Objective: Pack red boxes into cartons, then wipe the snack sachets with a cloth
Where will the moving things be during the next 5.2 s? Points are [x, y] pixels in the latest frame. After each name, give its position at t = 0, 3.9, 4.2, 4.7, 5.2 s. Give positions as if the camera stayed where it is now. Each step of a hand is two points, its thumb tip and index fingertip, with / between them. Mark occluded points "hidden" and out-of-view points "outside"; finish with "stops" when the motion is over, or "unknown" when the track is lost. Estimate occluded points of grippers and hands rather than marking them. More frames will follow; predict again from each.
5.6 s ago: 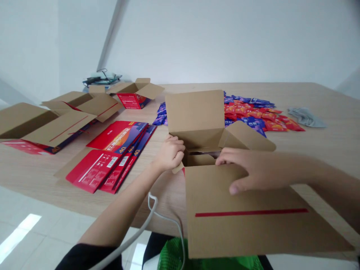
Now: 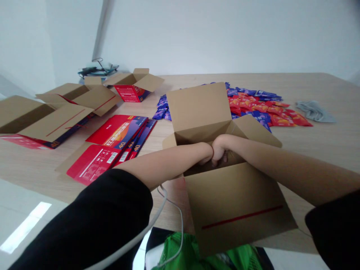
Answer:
red printed cardboard box: [217, 161] [128, 89] stops
red printed cardboard box: [104, 147] [105, 155] [122, 144] [205, 138] [213, 154]
right hand: [215, 172]/[217, 167] [138, 128]/[140, 124] [163, 130]/[162, 123] unknown

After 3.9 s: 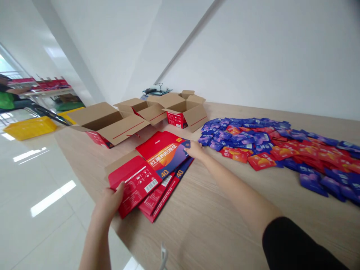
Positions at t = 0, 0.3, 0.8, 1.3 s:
red printed cardboard box: [149, 169] [170, 164] [295, 200] [312, 234]
left hand: [125, 185]/[122, 194] [137, 175]/[136, 170] [247, 170]/[255, 173] [241, 139]/[241, 134]
right hand: [183, 149]/[185, 145] [214, 161]/[212, 152] unknown

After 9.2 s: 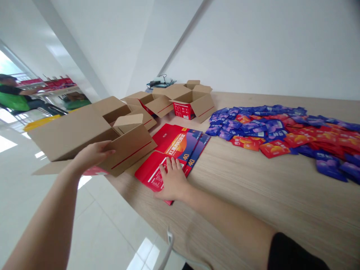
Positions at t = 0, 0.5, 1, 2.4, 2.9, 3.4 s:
red printed cardboard box: hidden hidden [228, 139] outside outside outside
stack of flat red boxes: [172, 156] [198, 164] [234, 178] stops
right hand: [151, 199]/[161, 163] [193, 217]/[195, 177] [318, 206]/[333, 154] outside unknown

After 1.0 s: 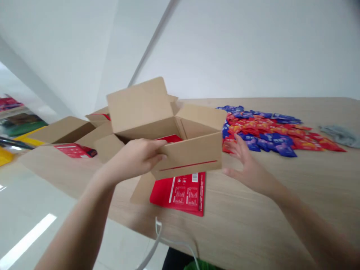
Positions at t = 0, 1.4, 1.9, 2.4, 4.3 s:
red printed cardboard box: [163, 139] [271, 183] [266, 178] [267, 184] [133, 119]
right hand: [220, 169]/[229, 137] [287, 211]/[297, 192] outside [256, 185]/[255, 181] unknown

